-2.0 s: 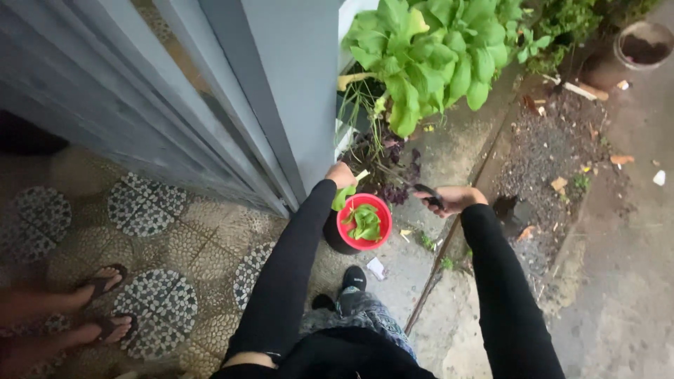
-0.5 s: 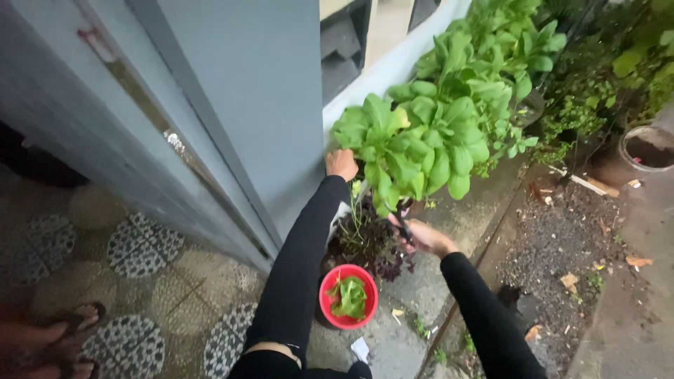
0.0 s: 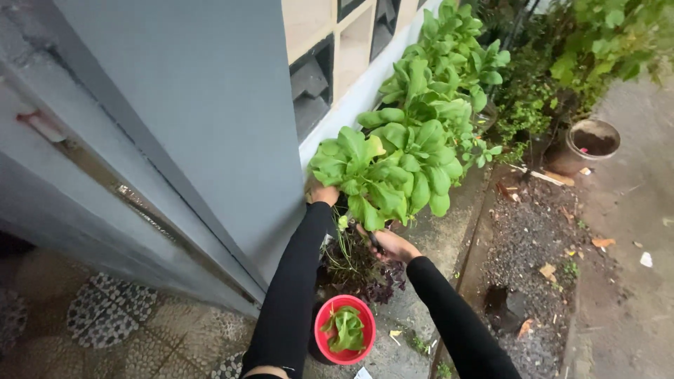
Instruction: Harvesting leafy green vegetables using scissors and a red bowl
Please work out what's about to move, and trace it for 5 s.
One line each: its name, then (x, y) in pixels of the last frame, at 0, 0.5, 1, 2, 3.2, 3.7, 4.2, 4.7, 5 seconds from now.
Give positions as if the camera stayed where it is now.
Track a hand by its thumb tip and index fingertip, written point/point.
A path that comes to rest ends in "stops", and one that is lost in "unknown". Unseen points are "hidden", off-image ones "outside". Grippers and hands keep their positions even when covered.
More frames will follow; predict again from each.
black-handled scissors: (372, 238) (367, 228) (370, 241) (435, 292) (423, 180) (434, 159) (420, 156) (407, 160) (410, 149)
yellow wilted leaf stalk: hidden hidden (340, 197) (411, 295) (386, 326) stops
left hand: (334, 180)/(329, 179) (340, 186)/(332, 182) (333, 193)/(330, 193) (407, 293)/(409, 297) (341, 162)/(346, 163) (359, 151)/(347, 152) (343, 169)/(353, 158) (338, 164)/(343, 165) (339, 166)/(343, 169)
right hand: (365, 234)/(365, 241) (358, 224)/(360, 229) (358, 240)/(366, 252) (431, 298)/(436, 309) (419, 191)/(424, 198) (436, 171)/(450, 174) (426, 175)/(440, 170) (416, 176)/(430, 165) (419, 168)/(435, 158)

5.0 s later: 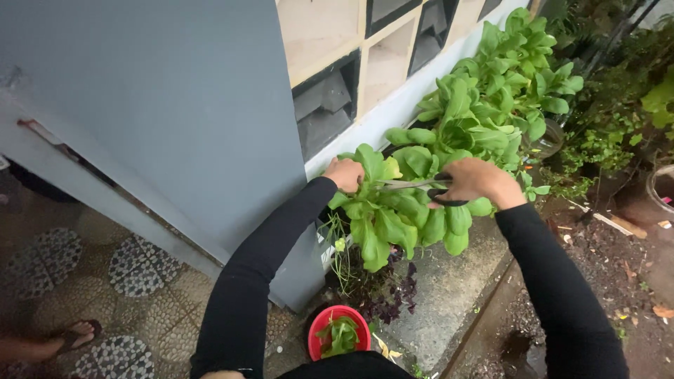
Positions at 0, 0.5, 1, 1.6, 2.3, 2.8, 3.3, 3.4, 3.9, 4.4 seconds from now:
black-handled scissors: (423, 185) (425, 195) (403, 212) hidden hidden hidden (405, 206) (415, 199) (403, 194) (407, 287)
green leaf with pale stem: hidden hidden hidden hidden hidden hidden hidden (330, 200) (373, 238) (373, 286)
left hand: (354, 185)/(358, 187) (362, 191)/(358, 174) (370, 194)/(360, 193) (349, 195)/(347, 196) (353, 188)/(349, 191) (352, 189)/(347, 193) (342, 183)/(336, 192) (346, 177)/(343, 181) (378, 229)/(372, 230) (349, 303)/(339, 302)
right hand: (429, 209)/(450, 199) (436, 221)/(459, 205) (420, 231)/(431, 212) (401, 207)/(399, 204) (389, 199)/(380, 205) (384, 197)/(378, 206) (412, 224)/(428, 214) (425, 224)/(444, 223) (385, 211)/(393, 217) (384, 294)/(390, 299)

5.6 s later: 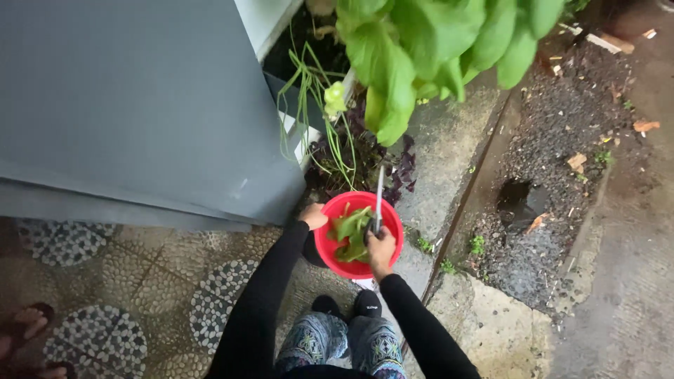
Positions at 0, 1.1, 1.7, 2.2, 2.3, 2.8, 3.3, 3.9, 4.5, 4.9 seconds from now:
black-handled scissors: (378, 213) outside outside outside outside outside outside (622, 36) (584, 67) (506, 57)
red plastic bowl: (358, 235) outside outside outside outside outside outside stops
left hand: (325, 218)/(331, 215) outside/(460, 9) outside outside outside outside outside (373, 11)/(367, 29) (380, 9)/(375, 15) outside/(369, 7)
right hand: (366, 229)/(372, 226) outside outside outside outside outside outside (625, 101)/(652, 101) (592, 122)/(607, 100) (517, 95)/(537, 38)

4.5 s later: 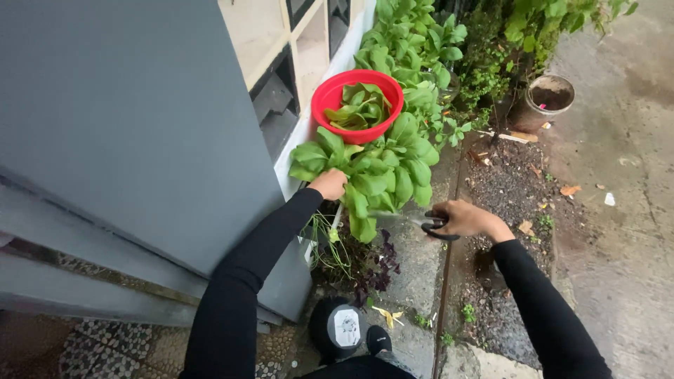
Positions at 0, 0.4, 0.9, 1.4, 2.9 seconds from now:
black-handled scissors: (421, 220) (400, 211) (382, 204) (366, 200) (401, 193)
left hand: (344, 190)/(342, 190) (345, 185)/(339, 192) (343, 183)/(336, 187) (346, 184)/(337, 188) (342, 92)/(332, 107)
right hand: (427, 241)/(436, 229) (408, 227)/(411, 202) (389, 217)/(395, 195) (378, 213)/(386, 195) (417, 213)/(419, 203)

